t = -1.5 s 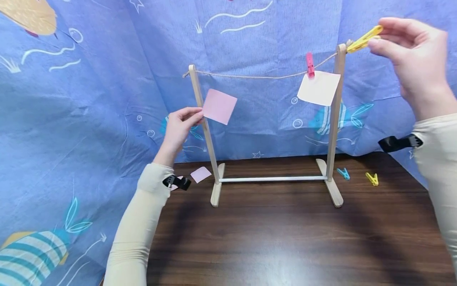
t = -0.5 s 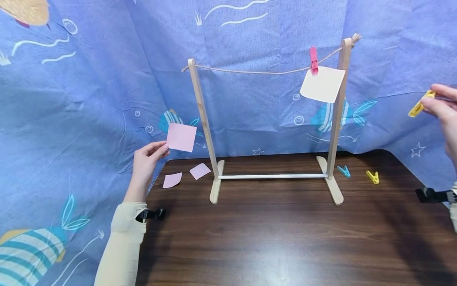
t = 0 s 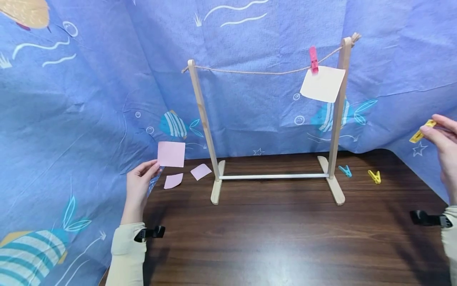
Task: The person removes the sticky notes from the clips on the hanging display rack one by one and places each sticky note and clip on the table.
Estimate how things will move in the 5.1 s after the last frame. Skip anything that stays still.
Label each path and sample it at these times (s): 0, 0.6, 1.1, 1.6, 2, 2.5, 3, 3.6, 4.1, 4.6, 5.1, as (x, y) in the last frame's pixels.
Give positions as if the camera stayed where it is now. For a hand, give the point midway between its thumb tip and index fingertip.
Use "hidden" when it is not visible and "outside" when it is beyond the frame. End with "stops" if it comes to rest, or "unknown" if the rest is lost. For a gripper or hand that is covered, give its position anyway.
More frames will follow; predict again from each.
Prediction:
pink sticky note: (171, 154) (177, 157) (185, 162) (194, 169) (197, 176) (202, 186) (203, 188) (205, 190) stops
yellow clothespin: (423, 132) (402, 145) (387, 157) (371, 169) (364, 178) (362, 184) (361, 187) stops
left hand: (157, 163) (166, 166) (171, 171) (179, 177) (182, 185) (187, 195) (189, 196) (191, 197) stops
right hand: (431, 119) (410, 136) (392, 150) (375, 162) (367, 172) (366, 180) (365, 183) stops

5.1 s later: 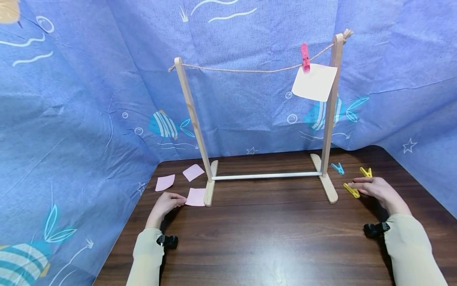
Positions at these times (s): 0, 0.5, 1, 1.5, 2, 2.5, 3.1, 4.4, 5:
pink sticky note: (314, 83) (314, 83) (314, 83) (314, 83) (314, 83) (314, 83) (310, 85) (292, 92) (292, 91)
red clothespin: (306, 58) (306, 58) (306, 58) (306, 58) (306, 58) (306, 58) (306, 62) (296, 67) (295, 64)
left hand: (184, 202) (183, 194) (185, 153) (223, 128) (264, 110) (297, 99) (302, 95) (282, 97) (276, 94)
right hand: (356, 184) (357, 180) (375, 124) (380, 68) (361, 26) (313, 33) (306, 40) (300, 54) (299, 52)

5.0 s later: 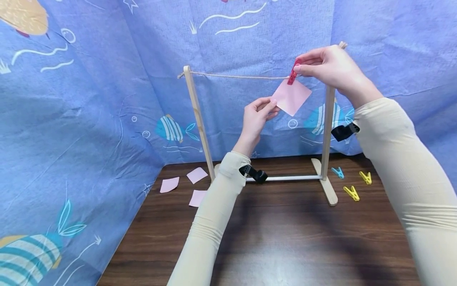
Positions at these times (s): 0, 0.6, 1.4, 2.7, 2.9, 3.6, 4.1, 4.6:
pink sticky note: (291, 97) (290, 95) (288, 102) (200, 131) (175, 141) (153, 169) (165, 182) hidden
red clothespin: (294, 72) (295, 69) (305, 56) (396, 124) (407, 139) (401, 180) (388, 194) hidden
left hand: (277, 99) (276, 97) (274, 103) (187, 133) (162, 145) (141, 176) (154, 187) unknown
right hand: (298, 61) (299, 58) (311, 52) (400, 113) (410, 128) (399, 169) (387, 185) unknown

